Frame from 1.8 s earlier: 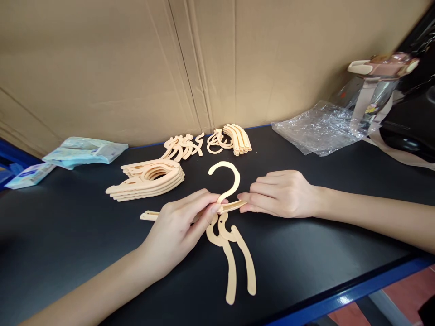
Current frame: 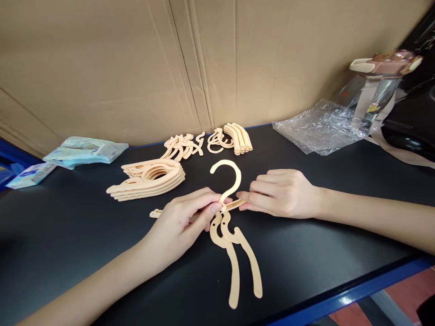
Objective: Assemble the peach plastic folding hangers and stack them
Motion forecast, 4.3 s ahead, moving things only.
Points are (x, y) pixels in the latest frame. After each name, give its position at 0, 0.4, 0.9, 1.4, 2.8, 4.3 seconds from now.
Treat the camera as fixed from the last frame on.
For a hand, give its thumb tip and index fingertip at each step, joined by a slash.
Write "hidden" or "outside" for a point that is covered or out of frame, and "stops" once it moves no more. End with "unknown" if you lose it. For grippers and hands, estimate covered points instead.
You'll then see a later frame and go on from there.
left hand: (220, 204)/(226, 215) (222, 205)/(228, 212) (220, 204)/(227, 203) (219, 204)/(226, 200) (222, 200)/(227, 196) (222, 199)/(223, 207)

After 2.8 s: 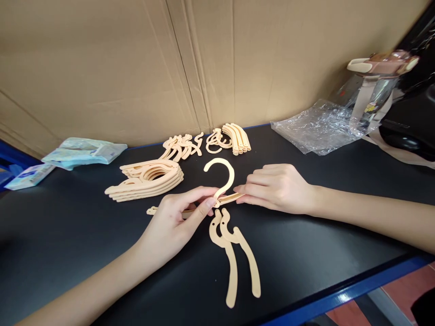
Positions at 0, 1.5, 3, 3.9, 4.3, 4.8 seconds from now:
peach folding hanger with hook: (219, 197) (220, 200) (229, 179) (237, 188) stops
left hand: (219, 200)/(224, 197) (219, 200)/(220, 207) (212, 205)/(221, 191) (214, 206)/(224, 201) stops
right hand: (237, 202)/(240, 192) (238, 206)/(240, 195) (241, 184)/(250, 183) (244, 176)/(240, 172) (237, 197)/(233, 189) (240, 193)/(237, 192)

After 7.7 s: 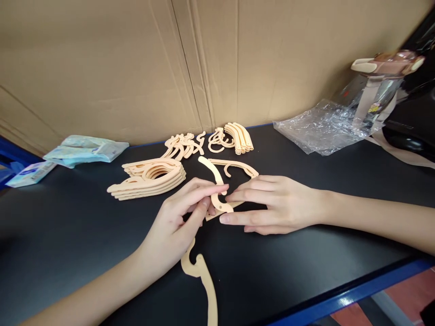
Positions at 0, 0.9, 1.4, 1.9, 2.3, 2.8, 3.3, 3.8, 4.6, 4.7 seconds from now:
peach folding hanger with hook: (250, 179) (252, 180) (247, 182) (244, 190) (248, 192) (251, 191) stops
peach hanger end piece: (218, 184) (212, 198) (209, 205) (200, 209) (199, 210) (200, 209) (201, 215) (199, 218) stops
left hand: (209, 198)/(231, 190) (233, 227)/(232, 223) (210, 205)/(204, 216) (223, 216)/(194, 222) (219, 212)/(195, 220) (224, 214)/(195, 221) (225, 215)/(195, 221) (223, 215)/(192, 223) (222, 215)/(189, 224) (222, 213)/(188, 222)
right hand: (246, 226)/(222, 217) (242, 230)/(243, 232) (247, 215)/(239, 201) (248, 202)/(249, 204) (249, 202)/(248, 203) (249, 201)/(248, 201) (250, 202)/(250, 203) stops

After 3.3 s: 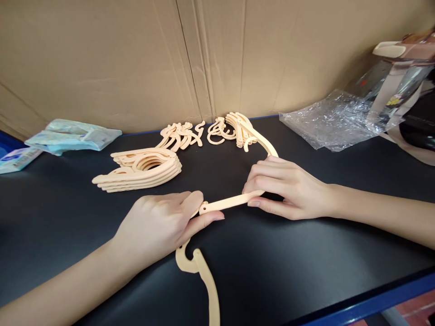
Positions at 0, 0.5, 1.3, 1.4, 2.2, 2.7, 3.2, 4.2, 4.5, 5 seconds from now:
peach folding hanger with hook: (253, 190) (253, 191) (254, 192) (254, 192) (257, 191) (263, 197) (263, 202) (259, 198) (257, 189) (253, 191)
peach hanger end piece: (194, 214) (193, 217) (193, 221) (193, 220) (190, 240) (189, 254) (153, 218) (226, 202) (213, 202) (214, 195)
left hand: (221, 215)/(188, 219) (220, 215)/(185, 222) (218, 214)/(181, 223) (219, 212)/(180, 221) (211, 213)/(194, 220) (211, 255)/(191, 247) (186, 268)/(194, 284) (217, 221)/(226, 197) (214, 214)/(227, 199) (203, 207)/(218, 204)
right hand: (251, 202)/(250, 202) (251, 203)/(252, 202) (252, 204)/(252, 204) (252, 203)/(252, 203) (256, 201)/(258, 205) (253, 223)/(259, 203) (256, 246)/(263, 204) (244, 219)/(256, 195) (243, 213)/(245, 181) (243, 216)/(243, 185)

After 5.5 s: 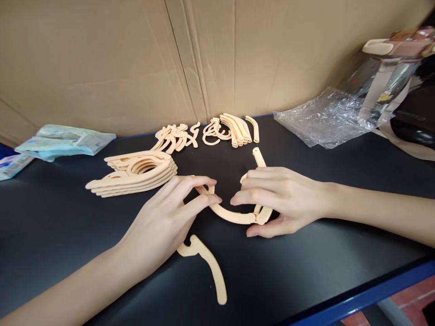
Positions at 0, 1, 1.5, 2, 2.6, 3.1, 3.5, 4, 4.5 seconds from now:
peach folding hanger with hook: (250, 216) (232, 228) (229, 221) (229, 224) (226, 230) (223, 228) (222, 233) (223, 231) (230, 229)
peach hanger end piece: (211, 189) (211, 184) (209, 178) (211, 178) (212, 180) (220, 181) (221, 180) (221, 180) (218, 180)
left hand: (193, 201)/(218, 201) (208, 207)/(214, 202) (215, 212)/(213, 190) (214, 211)/(215, 194) (226, 254)/(238, 218) (228, 294)/(249, 228) (225, 248)/(232, 224) (220, 234)/(229, 231) (221, 240)/(234, 240)
right hand: (248, 236)/(234, 206) (242, 212)/(243, 198) (238, 197)/(247, 190) (239, 190)/(257, 190) (244, 202)/(253, 202) (246, 211)/(248, 208) (247, 208)/(246, 203) (247, 207)/(236, 201) (244, 208)/(237, 200)

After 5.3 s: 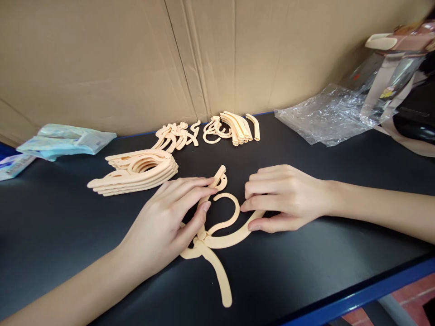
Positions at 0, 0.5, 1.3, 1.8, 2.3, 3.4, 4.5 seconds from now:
peach folding hanger with hook: (213, 230) (210, 221) (206, 212) (206, 209) (204, 211) (205, 200) (191, 192)
peach hanger end piece: (222, 184) (223, 182) (217, 173) (217, 174) (217, 174) (213, 172) (210, 168)
peach hanger end piece: (211, 256) (211, 256) (211, 256) (230, 266) (256, 253) (288, 183) (258, 189)
left hand: (207, 204)/(218, 195) (202, 205)/(221, 197) (201, 197)/(218, 182) (206, 200)/(218, 183) (203, 208)/(217, 184) (200, 203)/(214, 187) (240, 213)/(235, 221)
right hand: (248, 228)/(249, 212) (249, 231)/(251, 217) outside/(232, 280) outside/(246, 292) (255, 306)/(280, 263) (287, 192)/(286, 196) (261, 193)/(256, 196)

